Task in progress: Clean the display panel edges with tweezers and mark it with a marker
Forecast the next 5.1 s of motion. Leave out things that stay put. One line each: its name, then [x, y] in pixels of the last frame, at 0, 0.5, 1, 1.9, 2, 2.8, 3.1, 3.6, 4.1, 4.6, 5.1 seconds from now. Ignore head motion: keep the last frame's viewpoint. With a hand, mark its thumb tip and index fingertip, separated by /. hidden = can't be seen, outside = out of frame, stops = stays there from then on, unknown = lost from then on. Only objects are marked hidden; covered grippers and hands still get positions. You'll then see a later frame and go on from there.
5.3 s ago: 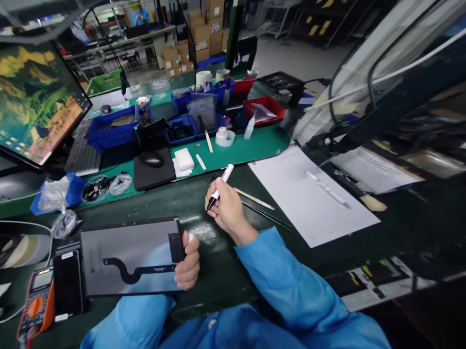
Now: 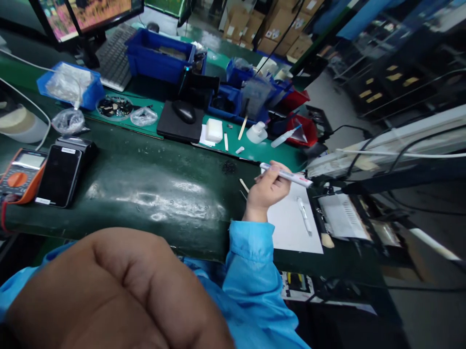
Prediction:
display panel with black flex cable: hidden hidden [86, 174] [135, 165] [134, 163] stops
white paint marker: [284, 174] [279, 174] [262, 166] [275, 167] [259, 160] [278, 171] [276, 168] [270, 164] [291, 169] [296, 171] [266, 163]
right hand: [271, 166]/[261, 161] [266, 164]/[257, 163] [263, 161]/[253, 161] [263, 157]/[256, 158] [260, 156]/[255, 158] [265, 160]/[259, 158] [266, 161]/[259, 159] [263, 159]/[260, 160] [318, 162]/[287, 168] [321, 163]/[290, 170] [261, 159]/[258, 161]

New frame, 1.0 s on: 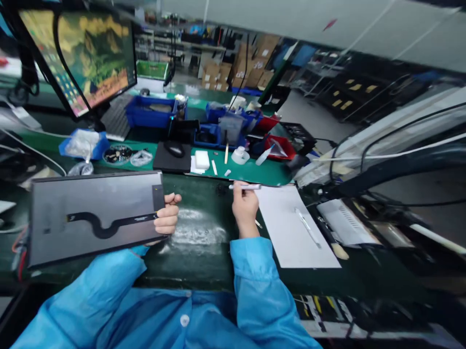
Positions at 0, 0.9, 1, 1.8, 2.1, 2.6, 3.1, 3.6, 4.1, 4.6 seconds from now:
display panel with black flex cable: [97, 216] [136, 202] [135, 201] [131, 201] [132, 200] [133, 199] [131, 199] [136, 199] [133, 200] hidden
white paint marker: [244, 187] [255, 187] [241, 182] [258, 189] [256, 187] [250, 184] [266, 187] [268, 189] [247, 184] [290, 196]
left hand: [173, 196]/[176, 198] [185, 202]/[174, 209] [185, 202]/[174, 209] [186, 203]/[178, 208] [187, 203]/[179, 208] [187, 203]/[181, 207] [186, 205]/[181, 208] stops
right hand: [242, 183]/[237, 183] [242, 180]/[239, 180] [240, 179]/[238, 181] [245, 182]/[241, 180] [245, 182]/[241, 181] [243, 181]/[242, 182] [281, 180]/[263, 186] [283, 180]/[265, 188] [241, 182]/[240, 183] [284, 190]/[290, 187]

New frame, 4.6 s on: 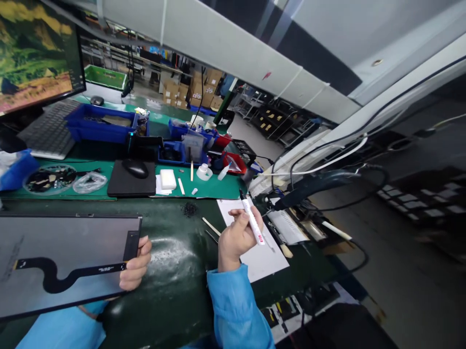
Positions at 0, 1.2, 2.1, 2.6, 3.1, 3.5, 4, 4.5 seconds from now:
display panel with black flex cable: hidden [64, 259] [57, 256] stops
white paint marker: [252, 219] [263, 216] [260, 216] [210, 206] [207, 206] [204, 206] [206, 206] [209, 206]
right hand: [247, 214]/[250, 209] [255, 211]/[248, 204] [265, 214]/[259, 211] [207, 204]/[209, 202] unknown

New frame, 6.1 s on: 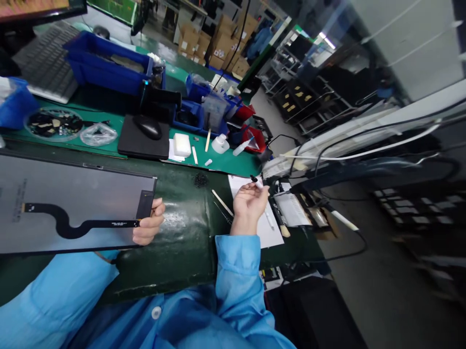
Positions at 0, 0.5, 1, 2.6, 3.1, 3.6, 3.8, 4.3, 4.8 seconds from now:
display panel with black flex cable: [67, 206] [65, 200] [67, 201] [67, 201] [66, 200] [68, 201] [65, 202] [68, 199] [55, 206]
white paint marker: [258, 184] [232, 179] [269, 189] hidden [222, 178] [252, 183] [258, 184] [230, 178] [260, 186]
left hand: [163, 203]/[157, 214] [161, 201]/[155, 209] [163, 202]/[156, 212] [162, 201]/[157, 212] [164, 202]/[156, 212] [163, 202]/[156, 212] [162, 202]/[156, 212] [162, 201]/[154, 211] [153, 193]/[145, 201]
right hand: [273, 182]/[260, 186] [232, 175]/[232, 175] [276, 185]/[263, 184] unknown

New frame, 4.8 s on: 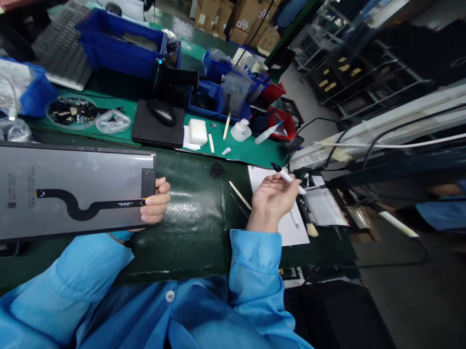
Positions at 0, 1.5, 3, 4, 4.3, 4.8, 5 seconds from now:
display panel with black flex cable: [73, 192] [88, 188] [101, 186] [87, 186] [83, 186] stops
white paint marker: [288, 178] [263, 172] [274, 175] [266, 177] [244, 171] [263, 177] [250, 171]
right hand: [301, 176]/[290, 177] [277, 167]/[263, 168] [266, 170]/[268, 172] [253, 171]/[253, 166] [249, 171]/[250, 166] stops

